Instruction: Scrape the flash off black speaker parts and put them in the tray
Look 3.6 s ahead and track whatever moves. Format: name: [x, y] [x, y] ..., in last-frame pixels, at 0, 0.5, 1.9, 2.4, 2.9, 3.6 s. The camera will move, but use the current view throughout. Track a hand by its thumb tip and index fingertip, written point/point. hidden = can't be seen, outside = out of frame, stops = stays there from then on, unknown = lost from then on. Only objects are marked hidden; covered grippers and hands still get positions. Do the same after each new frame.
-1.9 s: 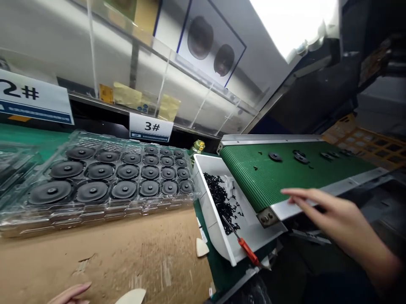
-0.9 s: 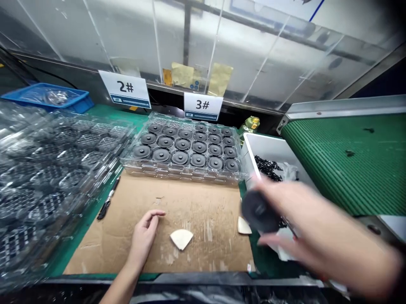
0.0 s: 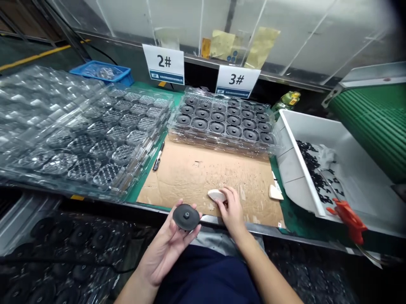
black speaker part: [186, 217] [193, 214] hidden [229, 219] [212, 225] [218, 213]
white fan-shaped sponge: [217, 196] [220, 210] [212, 228] [225, 207] [199, 211] [239, 234]
left hand: [174, 216]/[180, 199] [185, 217]/[191, 199] unknown
right hand: [220, 197]/[217, 190] [223, 211]/[217, 201] [244, 220]/[221, 218] [235, 209]/[228, 199] [236, 219]/[214, 208] [246, 228]/[237, 216]

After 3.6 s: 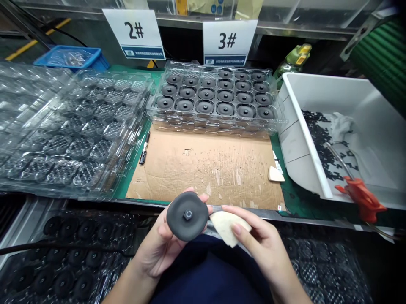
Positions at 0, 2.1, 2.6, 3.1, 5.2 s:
black speaker part: [188, 216] [188, 225] [193, 230] [184, 249] [201, 228]
white fan-shaped sponge: [228, 226] [214, 198] [197, 213] [160, 226] [215, 210]
left hand: [167, 228]/[191, 193] [165, 234]/[193, 199] [177, 235]/[197, 208] [174, 225]/[189, 202] [176, 236]/[205, 202]
right hand: [231, 224]/[223, 210] [221, 197]/[213, 189] [203, 222]/[180, 223] [193, 217]/[169, 218] [224, 211]/[216, 202]

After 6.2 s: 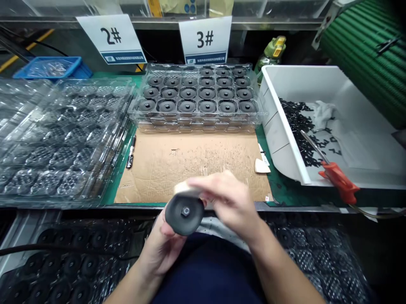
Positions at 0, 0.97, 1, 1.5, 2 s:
black speaker part: [185, 213] [161, 213] [159, 219] [160, 228] hidden
white fan-shaped sponge: [186, 187] [136, 232] [144, 239] [210, 206] [158, 224]
left hand: [169, 226]/[185, 198] [149, 226]/[167, 198] [146, 230]/[167, 197] [131, 241]/[170, 200] unknown
right hand: [205, 197]/[186, 194] [158, 243]/[138, 224] [164, 245]/[143, 229] [213, 202]/[207, 192] [196, 233]/[168, 225]

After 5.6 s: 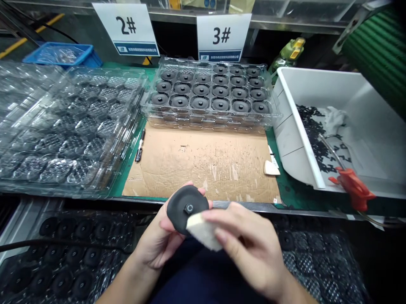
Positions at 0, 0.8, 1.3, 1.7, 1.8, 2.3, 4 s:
black speaker part: [188, 209] [182, 216] [185, 222] [192, 228] [190, 226] [187, 220] [182, 237]
white fan-shaped sponge: [204, 231] [181, 230] [220, 203] [180, 207] [194, 205] [173, 197] [159, 216]
left hand: [172, 221]/[190, 187] [170, 224]/[190, 193] [162, 232]/[190, 196] [181, 229]/[202, 208] [179, 229]/[198, 207] [168, 229]/[191, 196] [172, 219]/[193, 193]
right hand: [225, 228]/[211, 216] [198, 237]/[177, 227] [226, 199]/[220, 188] [209, 224]/[181, 219] [204, 211]/[183, 208] [198, 203]/[175, 201] [189, 205]/[167, 203]

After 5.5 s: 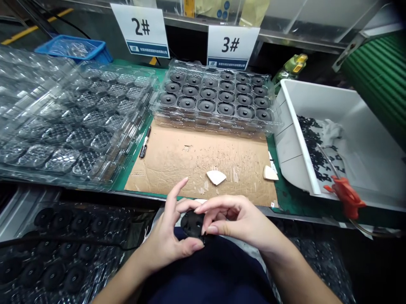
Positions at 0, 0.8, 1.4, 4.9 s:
black speaker part: [193, 225] [215, 216] [250, 225] hidden
left hand: [201, 243]/[185, 181] [220, 235]/[198, 180] [252, 230]/[227, 190] [200, 176]/[206, 176]
right hand: [207, 234]/[198, 213] [237, 227]/[236, 221] [269, 231]/[250, 224] [310, 152]/[309, 109]

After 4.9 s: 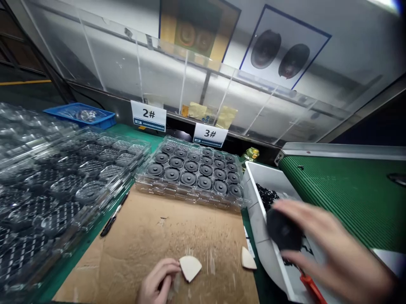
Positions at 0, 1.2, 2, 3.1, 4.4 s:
white fan-shaped sponge: [190, 268] [190, 260] outside outside outside
black speaker part: [284, 231] outside outside hidden outside
left hand: [172, 271]/[179, 270] outside/[114, 289] outside outside outside
right hand: [270, 262]/[261, 221] [189, 263]/[188, 251] outside outside outside

